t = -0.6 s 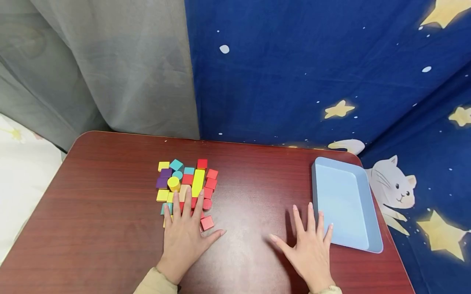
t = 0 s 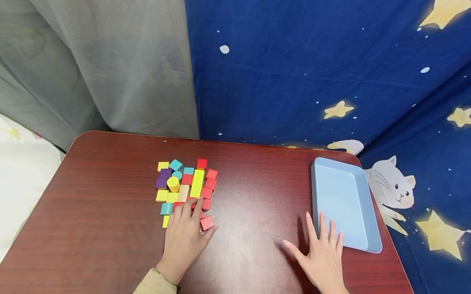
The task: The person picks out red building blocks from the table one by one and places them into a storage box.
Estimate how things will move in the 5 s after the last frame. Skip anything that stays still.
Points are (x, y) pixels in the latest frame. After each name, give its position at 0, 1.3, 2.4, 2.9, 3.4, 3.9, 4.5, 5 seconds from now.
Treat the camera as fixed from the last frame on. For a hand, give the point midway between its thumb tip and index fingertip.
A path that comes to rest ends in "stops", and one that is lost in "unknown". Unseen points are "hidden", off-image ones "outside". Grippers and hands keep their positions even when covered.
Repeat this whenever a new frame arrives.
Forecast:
left hand: (204, 216) (205, 226) stops
right hand: (294, 229) (323, 235) (366, 232) (367, 225) (369, 210) (365, 205) (366, 210) (365, 213)

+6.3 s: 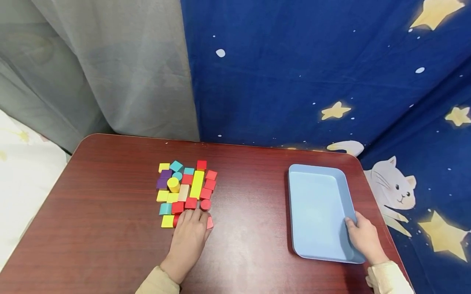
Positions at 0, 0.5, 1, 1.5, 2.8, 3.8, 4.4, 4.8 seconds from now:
light blue plastic tray: (323, 213) (315, 215) (306, 215) (300, 215) stops
salmon-red cube block: (209, 223) (217, 225) (227, 227) (242, 224) (288, 226) (295, 217) (292, 213) (290, 211)
left hand: (204, 226) (213, 229) (224, 231) (239, 226) (284, 232) (289, 220) (285, 209) (283, 209)
right hand: (346, 215) (335, 218) (328, 219) (325, 219) (321, 217) stops

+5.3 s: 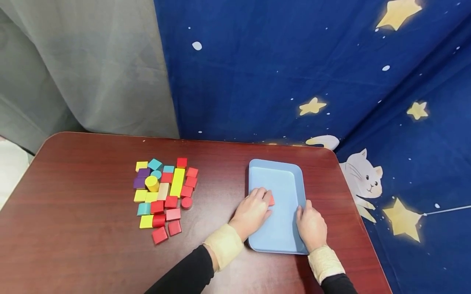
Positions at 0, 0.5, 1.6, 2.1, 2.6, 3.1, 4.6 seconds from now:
red cylinder block: (186, 203) (186, 203) (186, 203) (186, 203) (190, 202) (193, 203) (196, 206)
left hand: (267, 203) (256, 209) (186, 216) (184, 207) (187, 205) (188, 205) (193, 207)

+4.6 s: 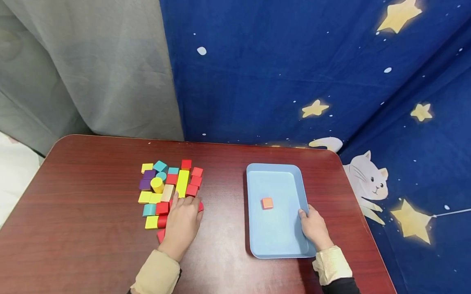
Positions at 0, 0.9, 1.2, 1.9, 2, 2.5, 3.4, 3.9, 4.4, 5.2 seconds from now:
red cylinder block: (200, 207) (247, 205) (255, 204) (261, 202) (261, 202) hidden hidden hidden (258, 200) (258, 200)
left hand: (197, 208) (245, 206) (252, 205) (255, 205) (255, 205) (254, 206) (257, 202) (260, 199) (258, 201) (212, 209)

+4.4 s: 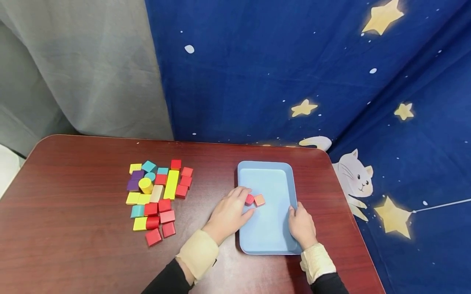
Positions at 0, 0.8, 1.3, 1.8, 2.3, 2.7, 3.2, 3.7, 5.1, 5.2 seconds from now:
red cylinder block: (152, 223) (152, 223) hidden hidden hidden hidden (161, 227) (184, 227) (250, 212) (252, 212)
left hand: (248, 200) (203, 209) (163, 220) (156, 225) (156, 227) (154, 229) (163, 227) (185, 230) (248, 214) (249, 214)

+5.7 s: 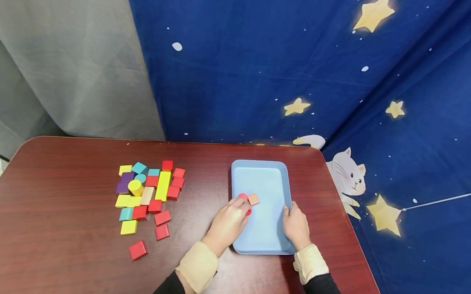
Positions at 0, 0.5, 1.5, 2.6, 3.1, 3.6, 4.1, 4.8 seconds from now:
red cylinder block: (248, 212) (251, 208) (252, 201) (252, 200) (248, 199) stops
left hand: (244, 213) (245, 209) (247, 201) (244, 201) (247, 204) (203, 217) (163, 217) (165, 222)

